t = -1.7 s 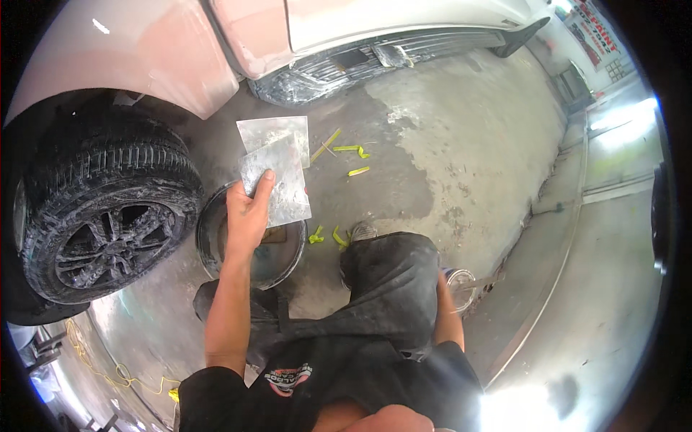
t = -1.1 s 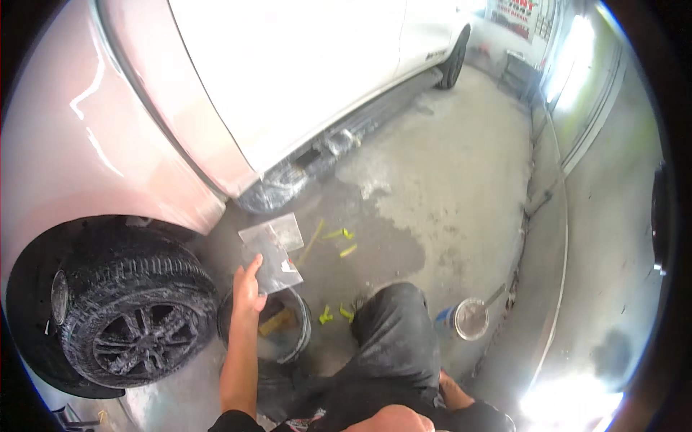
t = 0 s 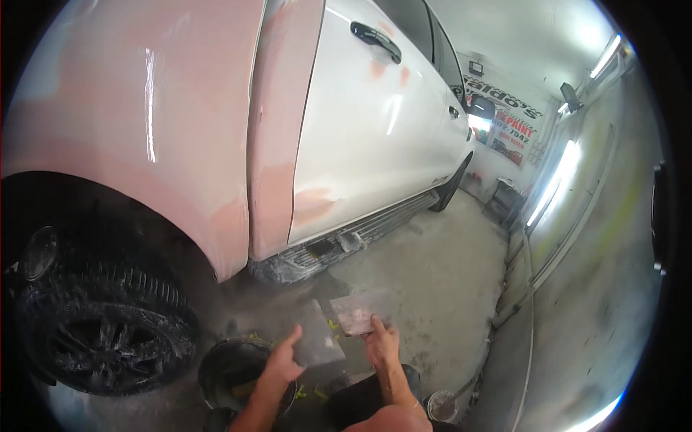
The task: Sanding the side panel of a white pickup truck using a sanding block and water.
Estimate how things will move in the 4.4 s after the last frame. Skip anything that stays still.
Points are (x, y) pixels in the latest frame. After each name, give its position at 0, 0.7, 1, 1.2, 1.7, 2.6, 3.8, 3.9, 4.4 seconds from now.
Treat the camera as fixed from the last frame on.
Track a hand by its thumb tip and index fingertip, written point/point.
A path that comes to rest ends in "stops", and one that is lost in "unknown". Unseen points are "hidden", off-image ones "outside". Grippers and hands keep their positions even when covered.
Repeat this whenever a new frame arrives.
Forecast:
large metal putty plate: (313, 336) (272, 314) (264, 313) (275, 316) (273, 316) (263, 312) (278, 321) (280, 321) (274, 318)
small metal putty spreader: (362, 312) (315, 326) (323, 317) (313, 317) (318, 317) (336, 318) (312, 331) (330, 321) (326, 315)
left hand: (305, 330)/(313, 328) (265, 311)/(275, 326) (249, 305)/(260, 303) (270, 311)/(272, 306) (269, 311)/(278, 316) (251, 307)/(256, 306) (271, 314)/(276, 313) (271, 314)/(279, 317) (274, 315)/(283, 321)
right hand: (373, 317)/(371, 309) (326, 346)/(297, 336) (337, 343)/(312, 324) (327, 341)/(304, 320) (322, 341)/(300, 321) (349, 321)/(345, 304) (329, 346)/(311, 323) (339, 341)/(318, 319) (330, 341)/(311, 323)

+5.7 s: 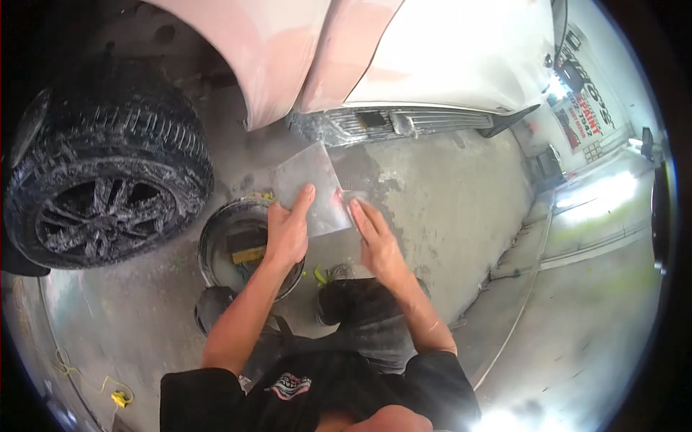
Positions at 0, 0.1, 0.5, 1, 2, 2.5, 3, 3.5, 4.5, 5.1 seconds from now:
large metal putty plate: (311, 190) (311, 190) (307, 191) (325, 201) (315, 197) (305, 192) (314, 195) (307, 193) stops
small metal putty spreader: (355, 211) (368, 207) (363, 211) (377, 220) (359, 215) (362, 207) (381, 196) (379, 209) (353, 209) (371, 209)
left hand: (310, 186)/(312, 179) (308, 184)/(313, 182) (308, 187)/(315, 192) (315, 190)/(319, 188) (310, 188)/(316, 187) (310, 189)/(314, 191) (317, 193)/(319, 195) (299, 185)/(304, 183) (306, 188)/(308, 180) (314, 195)/(317, 193)
right hand: (364, 237)/(350, 204) (374, 230)/(357, 202) (368, 231)/(353, 204) (380, 236)/(368, 213) (370, 240)/(357, 207) (366, 228)/(353, 200) (381, 223)/(366, 195) (373, 243)/(358, 215) (361, 239)/(348, 210) (366, 238)/(348, 211)

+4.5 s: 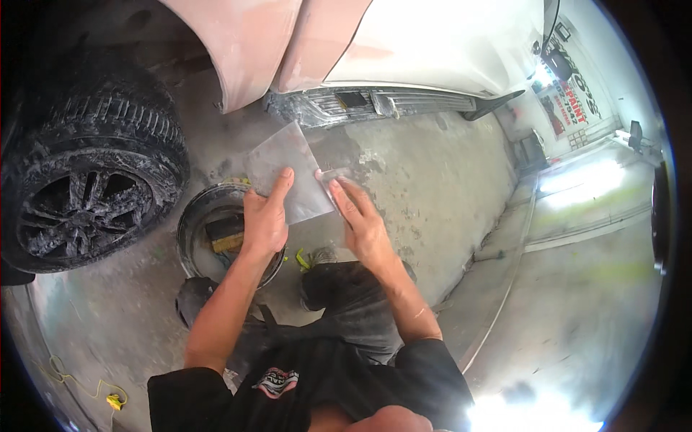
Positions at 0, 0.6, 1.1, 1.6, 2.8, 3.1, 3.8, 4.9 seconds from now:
large metal putty plate: (290, 174) (288, 171) (296, 179) (285, 171) (227, 175) outside hidden outside
small metal putty spreader: (337, 188) (355, 188) (341, 197) (359, 215) (385, 148) (486, 83) (512, 37) (508, 34)
left hand: (287, 166)/(289, 158) (295, 174)/(299, 171) (291, 169)/(294, 163) (285, 170)/(288, 170) (233, 171)/(193, 170) outside unknown
right hand: (345, 219)/(332, 188) (351, 218)/(332, 190) (348, 223)/(337, 188) (355, 235)/(330, 214) (388, 147)/(385, 143) (489, 92)/(493, 81) (512, 42)/(512, 31) (508, 42)/(507, 29)

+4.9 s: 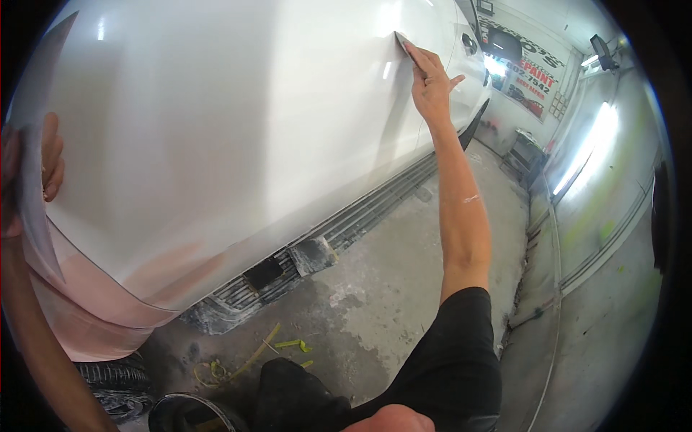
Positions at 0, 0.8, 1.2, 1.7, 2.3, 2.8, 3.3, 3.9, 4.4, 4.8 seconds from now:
large metal putty plate: (35, 146) (33, 149) (40, 142) (55, 134) (51, 134) (47, 136) (69, 130) (226, 414) (186, 419) (201, 423)
small metal putty spreader: (410, 52) (410, 53) (410, 47) (447, 103) (410, 52) (407, 48) (390, 184) (308, 322) (298, 357) (362, 397)
right hand: (419, 65)/(403, 46) (423, 66)/(407, 50) (420, 58)/(405, 41) (449, 109)/(443, 91) (421, 62)/(408, 42) (414, 63)/(401, 42) (398, 190)/(397, 170) (298, 301)/(293, 300) (302, 358)/(306, 348) (370, 402)/(374, 386)

